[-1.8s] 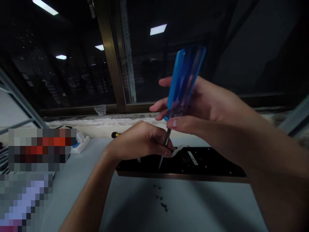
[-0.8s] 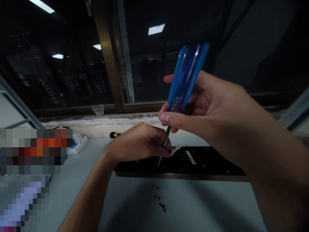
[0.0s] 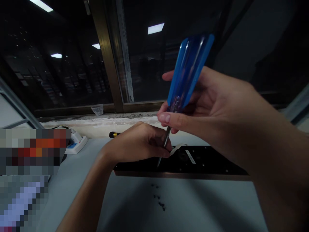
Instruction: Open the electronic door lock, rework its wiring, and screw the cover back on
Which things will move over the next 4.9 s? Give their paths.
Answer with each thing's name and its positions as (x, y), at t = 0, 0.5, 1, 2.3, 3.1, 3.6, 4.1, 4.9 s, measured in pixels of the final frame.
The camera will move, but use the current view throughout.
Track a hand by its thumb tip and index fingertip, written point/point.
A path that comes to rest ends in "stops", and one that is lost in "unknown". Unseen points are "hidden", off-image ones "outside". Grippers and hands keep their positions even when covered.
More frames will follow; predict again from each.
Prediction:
blue-handled screwdriver: (177, 104) (176, 104) (166, 109) (167, 113) (170, 110) (171, 108) (162, 108) (148, 109)
left hand: (169, 156)/(168, 156) (169, 157)/(167, 155) (169, 159)/(166, 151) (163, 161)/(160, 159) (165, 164)/(164, 158) (167, 163)/(158, 156) (167, 166)/(161, 159) (161, 166)/(160, 161)
right hand: (160, 117)/(164, 101) (160, 117)/(158, 86) (152, 122)/(153, 88) (154, 133)/(147, 108) unknown

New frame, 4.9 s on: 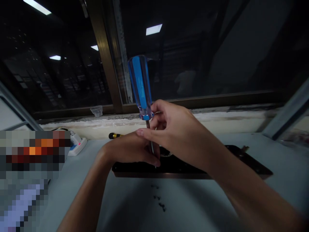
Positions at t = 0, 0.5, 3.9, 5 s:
blue-handled screwdriver: (145, 110) (151, 111) outside (192, 216)
left hand: (159, 166)/(158, 161) (155, 166)/(161, 162) (166, 214)/(164, 216) (164, 205)/(165, 204)
right hand: (142, 130)/(147, 124) (148, 136)/(161, 140) outside (206, 225)/(194, 229)

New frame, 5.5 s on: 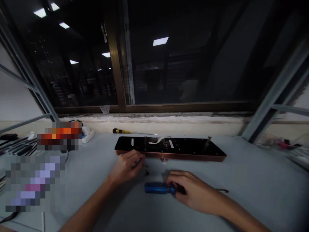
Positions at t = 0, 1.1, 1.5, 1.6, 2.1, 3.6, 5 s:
copper-edged door lock body: (167, 153) (166, 152) (165, 152) (165, 150) (164, 147) stops
white sleeved cable: (159, 140) (158, 141) (158, 140) (158, 140) (158, 140) (165, 138) (165, 138)
left hand: (141, 160)/(144, 160) (126, 139)/(128, 141) (126, 137)/(127, 139) (126, 137)/(127, 137) (126, 137)/(124, 135) (117, 145)/(119, 143) (138, 142)/(145, 144)

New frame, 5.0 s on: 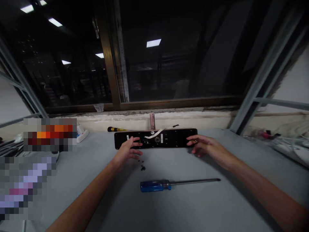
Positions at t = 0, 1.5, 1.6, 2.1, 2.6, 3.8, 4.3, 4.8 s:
black lock cover plate: (156, 139) (157, 141) (157, 141) (160, 139) (161, 135) hidden hidden (167, 214)
left hand: (133, 137)/(140, 140) (148, 138)/(140, 145) (148, 139)/(139, 146) (150, 137)/(141, 148) (151, 139)/(145, 156) unknown
right hand: (194, 144)/(187, 140) (186, 136)/(198, 143) (187, 137)/(198, 144) (194, 134)/(207, 143) (201, 131)/(203, 132) unknown

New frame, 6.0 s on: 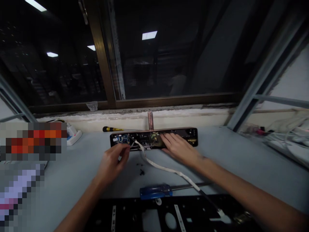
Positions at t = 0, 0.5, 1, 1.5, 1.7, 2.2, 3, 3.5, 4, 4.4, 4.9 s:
brass metal plate: (159, 140) (159, 140) (163, 144) (175, 159) (178, 157) (177, 162) (180, 174) (194, 186) (196, 172) (199, 172) (197, 174)
small dark round hub: hidden hidden hidden (168, 160) (171, 157) (170, 159) (175, 172) (157, 169) (153, 168) (162, 175) (165, 177)
white sleeved cable: (174, 171) (174, 171) (174, 171) (174, 171) (174, 171) (174, 171) (174, 171) (174, 171) (166, 155) stops
left hand: (127, 150)/(130, 149) (133, 155)/(136, 154) (134, 157)/(138, 158) (169, 168)/(171, 154) (172, 163)/(174, 156) (176, 164)/(174, 151) (172, 182)/(167, 163) (160, 180)/(164, 167) (160, 180)/(165, 173) (166, 183)/(172, 180) (169, 182)/(172, 179)
right hand: (164, 147)/(161, 136) (157, 144)/(154, 135) (164, 147)/(158, 145) (170, 161)/(168, 165) (175, 160)/(176, 165) (174, 164)/(173, 168) (179, 167)/(182, 174) (188, 180)/(186, 189) (188, 161)/(188, 166) (192, 166)/(202, 172) (201, 174)/(197, 169)

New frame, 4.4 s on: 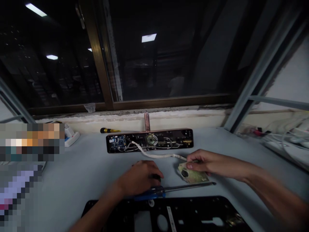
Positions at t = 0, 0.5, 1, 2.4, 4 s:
brass metal plate: (192, 173) (192, 176) (196, 184) (191, 175) hidden
small dark round hub: (155, 177) (159, 178) (161, 178) (169, 177) (169, 177)
white sleeved cable: (161, 156) (161, 156) (161, 156) (158, 155) (149, 163)
left hand: (160, 185)/(166, 181) (162, 183)/(166, 181) (164, 183)/(168, 181) (123, 138)/(127, 138) (125, 135)/(126, 138)
right hand: (185, 167)/(195, 173) (195, 176)/(191, 171) (195, 175)/(195, 172) (186, 152)/(186, 158) (131, 141)/(124, 133)

